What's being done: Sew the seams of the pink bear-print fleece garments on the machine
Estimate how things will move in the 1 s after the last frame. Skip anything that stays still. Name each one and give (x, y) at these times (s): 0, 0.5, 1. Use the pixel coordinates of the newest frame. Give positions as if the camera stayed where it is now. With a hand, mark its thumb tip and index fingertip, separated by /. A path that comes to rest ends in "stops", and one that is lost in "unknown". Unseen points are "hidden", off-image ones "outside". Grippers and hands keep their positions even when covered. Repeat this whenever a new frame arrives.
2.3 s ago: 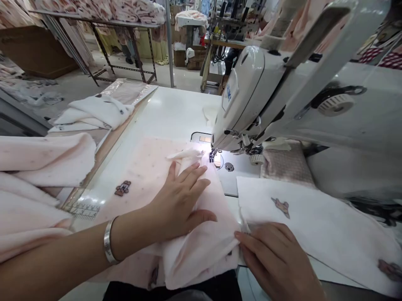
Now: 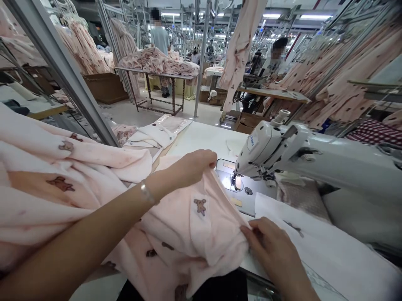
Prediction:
pink bear-print fleece garment: (170, 217) (202, 262) (199, 253)
left hand: (196, 171)/(209, 176) (207, 201)/(201, 234) (204, 199)/(201, 196)

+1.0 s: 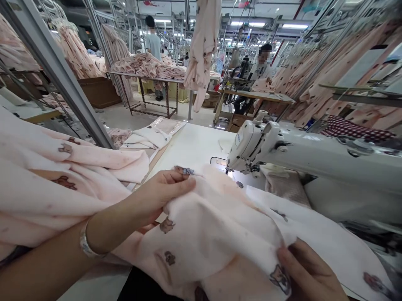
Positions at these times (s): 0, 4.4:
pink bear-print fleece garment: (195, 234) (187, 177)
left hand: (197, 186)/(195, 186) (227, 211)/(232, 196)
right hand: (273, 246)/(267, 229) (239, 214)/(231, 209)

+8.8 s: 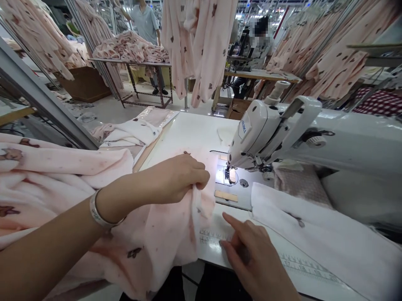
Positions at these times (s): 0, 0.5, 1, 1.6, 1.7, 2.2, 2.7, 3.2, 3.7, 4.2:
pink bear-print fleece garment: (157, 230) (155, 243) (164, 241) (169, 229) (166, 226) (166, 232) (175, 236) (171, 237) (175, 235) (161, 193)
left hand: (188, 182)/(198, 192) (199, 209)/(201, 217) (217, 198)/(221, 185) (204, 192)/(204, 166) (206, 185)/(204, 160) (195, 187)/(202, 178) (221, 194)/(217, 197) (220, 195)/(217, 197) (219, 191)/(215, 195) (214, 204)/(220, 207)
right hand: (224, 238)/(221, 213) (223, 253)/(227, 260) (214, 267)/(198, 257) (232, 271)/(219, 278) (239, 255)/(224, 260) (236, 263)/(224, 267) (224, 254)/(209, 250) (231, 254)/(219, 260) (232, 253)/(218, 247) (235, 252)/(222, 249)

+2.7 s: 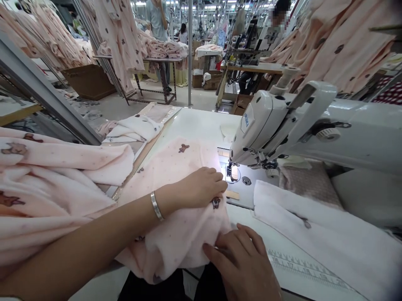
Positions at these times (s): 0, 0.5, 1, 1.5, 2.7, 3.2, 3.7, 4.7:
pink bear-print fleece garment: (173, 232) (168, 233) (172, 232) (160, 189) (173, 169) (174, 204) (181, 178) (150, 173)
left hand: (221, 192)/(216, 195) (220, 192)/(217, 194) (219, 188)/(215, 193) (214, 202)/(220, 204) (223, 187)/(225, 191) (227, 163)/(222, 164) (217, 219)/(221, 208) (214, 196)/(219, 187)
right hand: (222, 252)/(207, 248) (228, 253)/(217, 259) (231, 252)/(216, 245) (234, 251)/(221, 248) (238, 210)/(229, 207) (238, 184)/(230, 179) (149, 220)/(137, 192) (229, 228)/(238, 236)

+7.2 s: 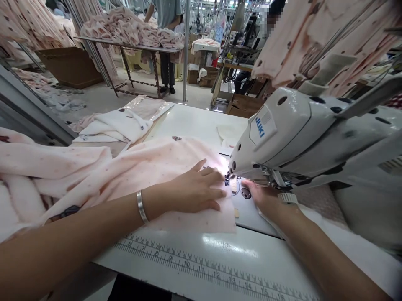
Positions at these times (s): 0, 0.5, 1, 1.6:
pink bear-print fleece garment: (144, 171) (139, 173) (174, 260) (175, 251)
left hand: (222, 210)/(224, 198) (197, 218)/(203, 191) (223, 214)/(226, 196) (228, 215)/(225, 191)

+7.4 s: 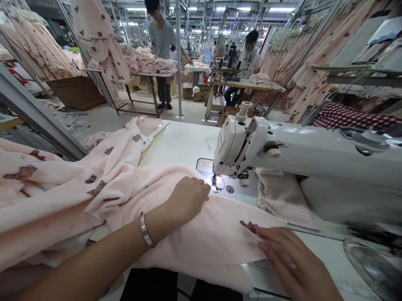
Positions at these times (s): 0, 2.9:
pink bear-print fleece garment: (126, 188) (147, 189)
pale bear-print fleece strip: (220, 230) (212, 246)
left hand: (206, 196)/(205, 199) (221, 235)/(221, 215)
right hand: (266, 252)/(260, 234) (244, 260)/(232, 255)

